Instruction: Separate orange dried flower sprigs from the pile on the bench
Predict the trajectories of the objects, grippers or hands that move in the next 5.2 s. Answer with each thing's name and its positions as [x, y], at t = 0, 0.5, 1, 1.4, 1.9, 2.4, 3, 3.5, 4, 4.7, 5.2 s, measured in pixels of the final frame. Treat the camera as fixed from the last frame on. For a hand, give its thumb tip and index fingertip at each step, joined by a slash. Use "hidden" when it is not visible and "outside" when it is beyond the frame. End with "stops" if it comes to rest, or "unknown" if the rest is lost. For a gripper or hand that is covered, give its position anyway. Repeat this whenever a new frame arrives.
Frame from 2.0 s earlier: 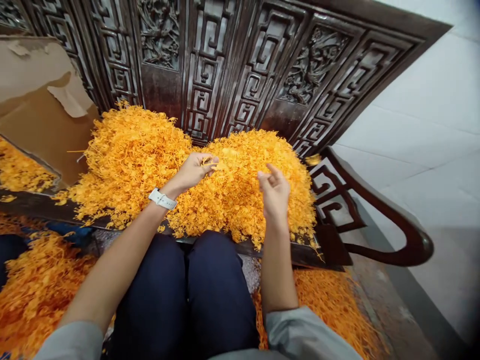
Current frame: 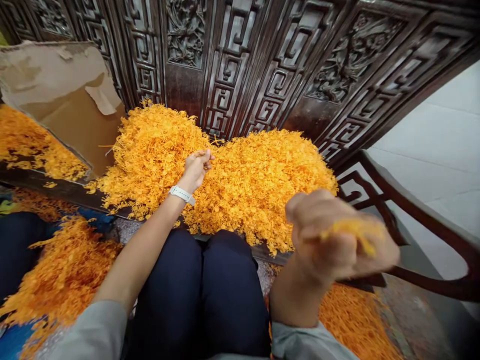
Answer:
orange dried flower sprig: [205, 155] [208, 125] [189, 143] [200, 134] [232, 140] [194, 140] [205, 130] [209, 129] hidden hidden outside
left hand: [211, 150]/[206, 154] [210, 132]/[211, 137] [188, 136]/[185, 145] [199, 134]/[199, 142] [224, 145]/[215, 157] [195, 135]/[193, 145] [219, 150]/[212, 160] [210, 137]/[209, 148] [194, 145]/[195, 149] [248, 168]/[251, 159] [236, 204]/[250, 177]
right hand: [312, 216]/[297, 226] [231, 163]/[230, 164] [306, 193]/[274, 184] [248, 183]/[247, 165] [296, 158]/[288, 183] [337, 157]/[333, 152] [250, 193]/[254, 199] [292, 168]/[291, 160] [234, 311]/[236, 310] [258, 188]/[253, 172] [341, 219]/[330, 219]

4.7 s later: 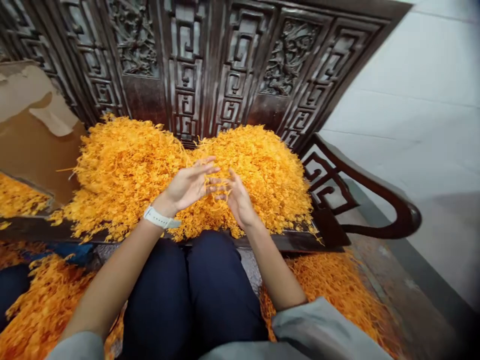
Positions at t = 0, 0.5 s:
left hand: [211, 170]/[214, 161] [207, 205]/[218, 177]
right hand: [224, 187]/[221, 172] [287, 200]/[283, 201]

